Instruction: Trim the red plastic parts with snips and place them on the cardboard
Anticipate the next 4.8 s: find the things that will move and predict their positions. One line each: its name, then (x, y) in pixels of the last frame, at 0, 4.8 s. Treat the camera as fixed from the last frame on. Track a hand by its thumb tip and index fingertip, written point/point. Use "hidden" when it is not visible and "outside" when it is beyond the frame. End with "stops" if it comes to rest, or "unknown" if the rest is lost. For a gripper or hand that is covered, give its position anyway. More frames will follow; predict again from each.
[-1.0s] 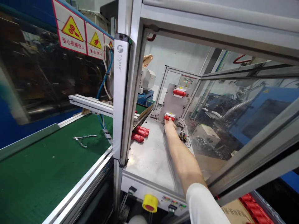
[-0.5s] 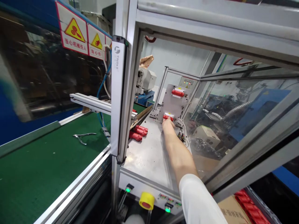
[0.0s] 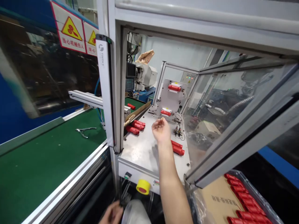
right hand: (161, 117)/(158, 119) (62, 136)/(71, 125)

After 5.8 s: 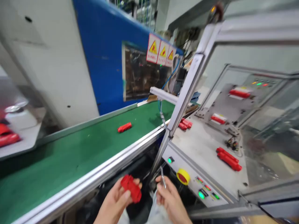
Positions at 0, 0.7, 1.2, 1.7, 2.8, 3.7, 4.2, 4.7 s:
metal snips: (163, 179) (159, 201) (158, 204) (158, 205) (167, 214) (168, 210) (168, 210) (180, 196)
red plastic cylindrical part: (131, 189) (139, 208) (142, 213) (143, 214) (145, 213) (149, 220) stops
left hand: (131, 190)/(133, 178) (143, 209)/(136, 211) (147, 209)/(140, 219) (149, 211)/(142, 222) (150, 214)/(141, 218) (153, 219)/outside (154, 218)/outside (151, 218)/(146, 220)
right hand: (160, 183)/(156, 181) (162, 205)/(158, 191) (161, 208)/(157, 195) (162, 210)/(157, 195) (166, 211)/(162, 203) (173, 210)/(167, 196) (173, 209)/(167, 197) (177, 204)/(172, 192)

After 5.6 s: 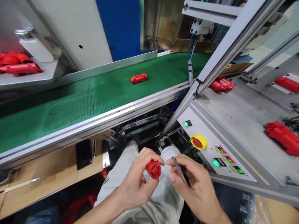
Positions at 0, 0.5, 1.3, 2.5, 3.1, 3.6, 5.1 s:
metal snips: (179, 169) (166, 163) (163, 166) (163, 170) (164, 171) (177, 163) (169, 169)
red plastic cylindrical part: (154, 169) (154, 174) (152, 174) (151, 171) (152, 171) (151, 168) (155, 176)
left hand: (155, 176)/(163, 168) (153, 186)/(160, 179) (150, 184)/(155, 178) (148, 182)/(155, 175) (148, 181)/(155, 175) (151, 180)/(156, 174) (156, 182)/(157, 183)
right hand: (170, 172)/(166, 164) (156, 172)/(156, 168) (154, 173)/(151, 164) (166, 171)/(159, 156) (166, 171)/(158, 158) (179, 165)/(175, 149) (174, 171)/(170, 154)

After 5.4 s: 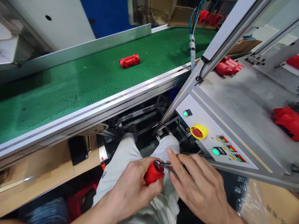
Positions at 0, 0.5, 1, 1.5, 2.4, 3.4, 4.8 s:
metal snips: (168, 166) (167, 166) (166, 165) (166, 165) (171, 162) (171, 171) (187, 187)
red plastic cylindrical part: (154, 172) (154, 173) (154, 173) (154, 173) (155, 174) (156, 178) (167, 190)
left hand: (155, 178)/(158, 178) (156, 179)/(160, 178) (156, 180)/(153, 182) (156, 181)/(153, 182) (156, 183)/(159, 181) (154, 187)/(158, 184) (165, 197)/(167, 196)
right hand: (174, 168)/(169, 150) (176, 168)/(171, 151) (179, 168)/(170, 152) (181, 168)/(169, 151) (173, 164)/(168, 151) (172, 172)/(165, 155) (183, 196)/(176, 170)

